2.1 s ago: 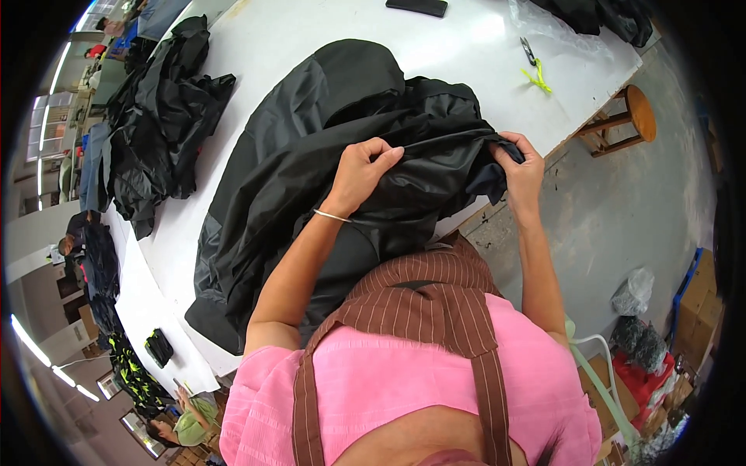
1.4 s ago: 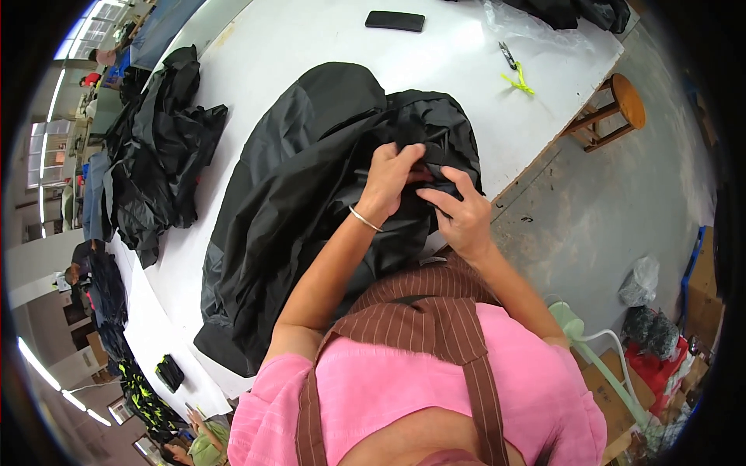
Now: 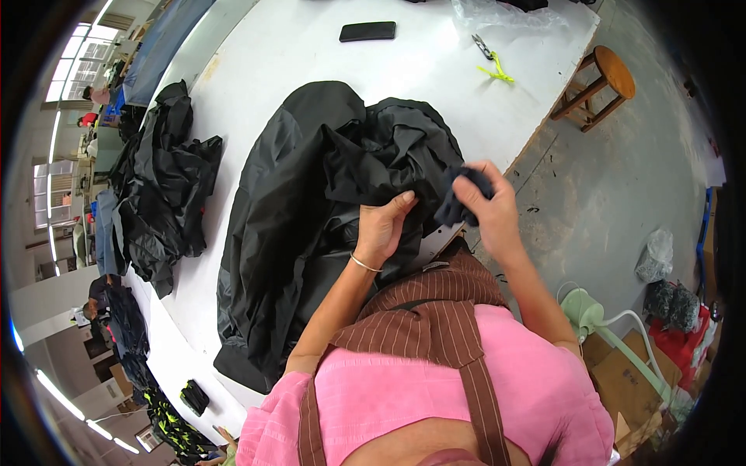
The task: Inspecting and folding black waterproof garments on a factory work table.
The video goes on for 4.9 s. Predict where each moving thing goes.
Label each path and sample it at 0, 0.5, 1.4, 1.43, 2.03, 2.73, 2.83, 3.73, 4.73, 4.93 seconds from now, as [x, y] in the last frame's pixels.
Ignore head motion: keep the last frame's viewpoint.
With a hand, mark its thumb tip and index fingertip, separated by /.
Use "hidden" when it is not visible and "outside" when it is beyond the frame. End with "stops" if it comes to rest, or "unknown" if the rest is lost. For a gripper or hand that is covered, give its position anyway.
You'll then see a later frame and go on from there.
large black waterproof cover: [321, 210] [319, 210] [316, 212] [316, 213] [316, 213] [318, 230] [314, 239] [273, 252] [292, 245] [286, 252]
small dark blue rag: [463, 193] [461, 203] [467, 180] [466, 181] [452, 181] [479, 174] [477, 167] [281, 65] [453, 172] [469, 167]
left hand: [409, 194]/[399, 174] [411, 200]/[402, 182] [400, 174]/[410, 176] [401, 174]/[410, 176] [421, 195]/[422, 186] [281, 267]/[260, 253] [265, 289]/[233, 279] [210, 291]/[187, 289] [293, 358]/[294, 361] [276, 384]/[268, 390]
right hand: [445, 195]/[450, 186] [441, 205]/[451, 195] [451, 183]/[457, 170] [447, 190]/[451, 176] [435, 190]/[440, 174] [466, 179]/[469, 168] [465, 173]/[467, 162] [267, 82]/[267, 67] [434, 158]/[435, 160] [450, 148]/[452, 151]

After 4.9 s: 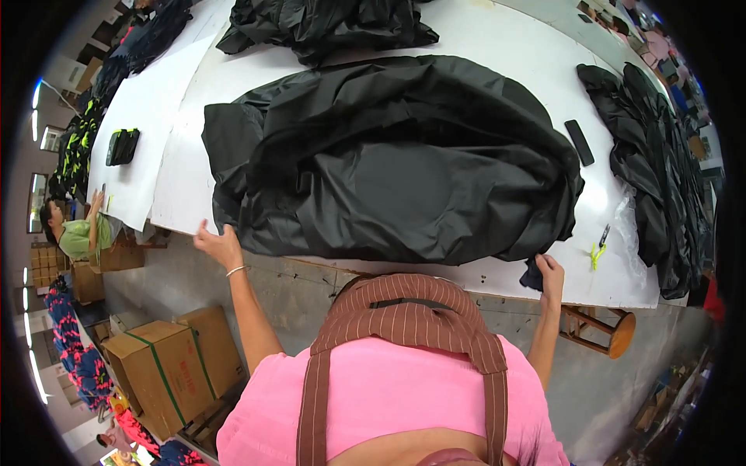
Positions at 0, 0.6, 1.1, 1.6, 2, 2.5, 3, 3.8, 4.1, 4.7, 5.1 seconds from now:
large black waterproof cover: [396, 161] [398, 158] [397, 171] [383, 166] [415, 152] [404, 161] [405, 162] [414, 164] [422, 164] stops
small dark blue rag: [533, 274] [519, 235] [576, 236] [610, 239] [571, 220] [505, 194] [464, 202] [461, 213] [444, 229] [519, 180] [544, 199]
left hand: [220, 223]/[207, 219] [351, 124]/[354, 107] [257, 173]/[235, 154] [187, 168]/[183, 174] [173, 63]/[167, 72] [352, 154]/[352, 139] [443, 201]/[449, 187] [433, 205]/[437, 212] [436, 213]/[438, 228] [504, 209]/[504, 171] [498, 212]/[502, 176]
right hand: [540, 253]/[535, 255] [509, 228]/[510, 219] [563, 221]/[587, 209] [618, 210]/[616, 209] [655, 133]/[654, 129] [498, 178]/[494, 175] [464, 216]/[472, 190] [458, 217]/[460, 201] [444, 239]/[447, 222] [520, 183]/[527, 177] [542, 199]/[547, 192]

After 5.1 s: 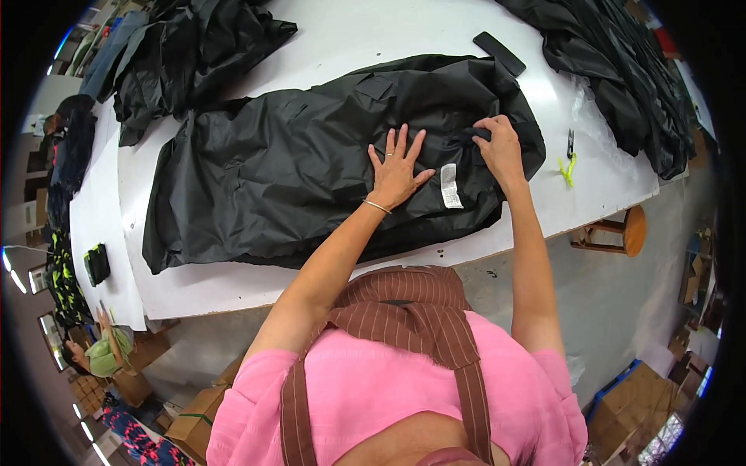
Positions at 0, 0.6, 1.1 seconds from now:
left hand: [432, 173]/[419, 133] [430, 178]/[427, 144] [430, 184]/[431, 152]
right hand: [473, 138]/[476, 127] [456, 143]/[464, 133] [454, 147]/[461, 137]

